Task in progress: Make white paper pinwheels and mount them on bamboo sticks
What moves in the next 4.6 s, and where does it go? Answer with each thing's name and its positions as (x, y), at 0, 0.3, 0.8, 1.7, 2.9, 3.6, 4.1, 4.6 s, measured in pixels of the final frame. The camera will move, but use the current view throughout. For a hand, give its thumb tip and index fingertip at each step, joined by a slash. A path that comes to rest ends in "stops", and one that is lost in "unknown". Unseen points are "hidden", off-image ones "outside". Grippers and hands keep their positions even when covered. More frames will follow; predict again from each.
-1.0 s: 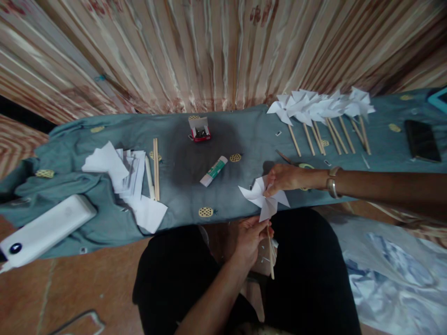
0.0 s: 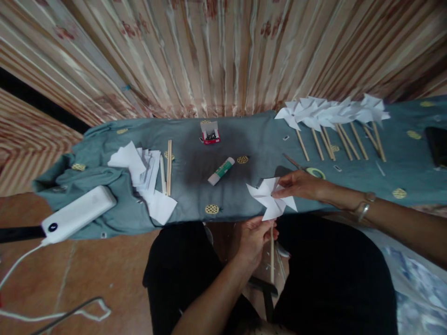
white paper pinwheel on a bamboo stick: (271, 197) (272, 194) (276, 192) (304, 171) (300, 159) (305, 156) (294, 157) (294, 151)
left hand: (278, 219)/(276, 221) (278, 217)/(277, 220) (279, 214)/(279, 220) (299, 192)/(295, 196) (294, 191)/(290, 189) (298, 186)/(292, 187) (289, 189)/(285, 190) (288, 182)/(283, 182)
right hand: (271, 197)/(274, 197) (273, 194)/(273, 195) (277, 191)/(273, 189) (303, 170)/(306, 172) (305, 158)/(301, 157) (311, 154)/(306, 154) (301, 156)/(296, 154) (315, 147)/(308, 149)

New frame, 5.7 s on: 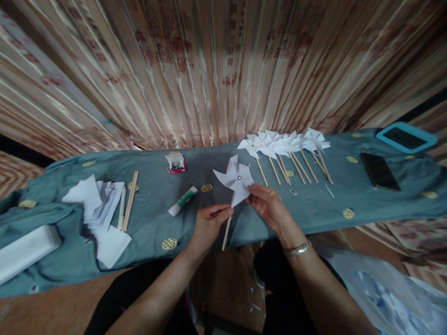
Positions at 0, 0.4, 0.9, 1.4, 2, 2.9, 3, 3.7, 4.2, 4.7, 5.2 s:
right hand: (248, 188)/(249, 189) (244, 192)/(242, 193) (265, 176)/(265, 181) (262, 175)/(263, 183) (259, 180)/(262, 185) (249, 188)/(248, 190) (247, 189)/(247, 190) (270, 177)/(268, 186) (265, 173)/(257, 177) (260, 177)/(256, 179) (252, 182)/(252, 182)

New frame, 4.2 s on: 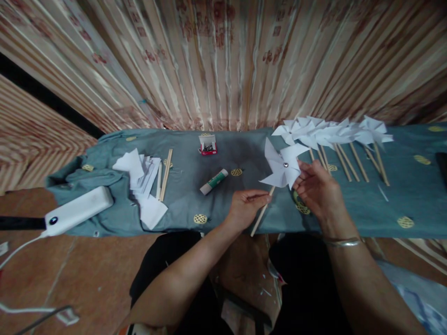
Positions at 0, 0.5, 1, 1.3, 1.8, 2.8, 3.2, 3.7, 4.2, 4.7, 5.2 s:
white paper pinwheel on a bamboo stick: (284, 166) (278, 163) (277, 161) (277, 159) (277, 159) (276, 160) (275, 161) (282, 169) (278, 164) (275, 162) (272, 159)
left hand: (274, 197)/(273, 197) (268, 194)/(267, 193) (268, 192)/(266, 190) (270, 192)/(266, 190) (269, 192)/(267, 190) (270, 193)/(267, 191) (268, 192)/(265, 192) (270, 199)/(267, 198) (269, 195)/(265, 193) (266, 193)/(263, 191) (264, 192)/(261, 188)
right hand: (313, 159)/(299, 164) (306, 163)/(298, 166) (296, 167)/(293, 168) (291, 169)/(288, 171) (283, 172)/(279, 175) (278, 175)/(274, 179) (306, 161)/(295, 175) (309, 162)/(306, 163) (305, 165)/(302, 168) (302, 167)/(299, 173) (294, 172)/(292, 174)

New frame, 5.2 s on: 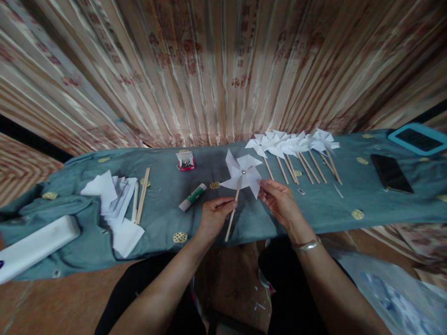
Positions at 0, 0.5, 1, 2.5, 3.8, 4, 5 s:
white paper pinwheel on a bamboo stick: (242, 173) (242, 173) (242, 173) (248, 177) (242, 173) (243, 173) (234, 153)
left hand: (238, 203)/(237, 200) (238, 203)/(237, 200) (239, 202)/(237, 200) (243, 206)/(241, 204) (240, 202)/(238, 200) (241, 202)/(238, 200) (239, 183)/(237, 182)
right hand: (261, 183)/(261, 185) (255, 187)/(254, 189) (252, 190)/(251, 192) (268, 178)/(267, 181) (254, 188)/(254, 190) (251, 190)/(252, 192) (232, 208)/(234, 212)

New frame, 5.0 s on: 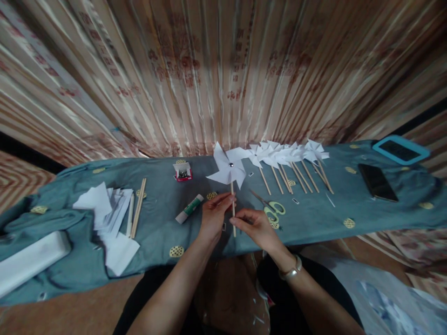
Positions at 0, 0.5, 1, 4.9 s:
white paper pinwheel on a bamboo stick: (230, 167) (245, 158) (253, 155) (245, 159)
white paper square: (98, 201) (98, 201) (98, 201) (136, 197)
left hand: (236, 196)/(234, 194) (235, 198)/(232, 192) (233, 207)/(231, 198) (256, 242)/(261, 243)
right hand: (230, 221)/(232, 224) (247, 205)/(250, 213) (267, 185)/(271, 190) (147, 198)/(151, 202)

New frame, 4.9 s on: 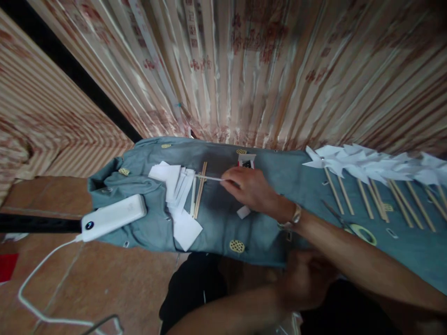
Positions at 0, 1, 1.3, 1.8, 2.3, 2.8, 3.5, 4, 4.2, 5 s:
white paper square: (210, 178) (315, 231) (314, 238) (301, 231) (302, 231) (309, 233) (316, 238) (323, 247) (321, 245) (313, 227)
left hand: (349, 270)/(348, 270) (286, 228)/(273, 201) (282, 232)/(277, 207) (313, 239)/(310, 223) (310, 244)/(306, 221) (309, 242)/(305, 217) (308, 240)/(306, 216) (296, 220)/(300, 205) (288, 218)/(294, 205) (285, 231)/(292, 217)
right hand: (221, 182)/(222, 186) (340, 245)/(322, 234) (319, 234)/(307, 219) (312, 231)/(304, 217) (316, 236)/(307, 223) (328, 249)/(312, 235) (329, 256)/(320, 249) (299, 265)/(294, 247) (302, 262)/(295, 246) (307, 222)/(300, 221)

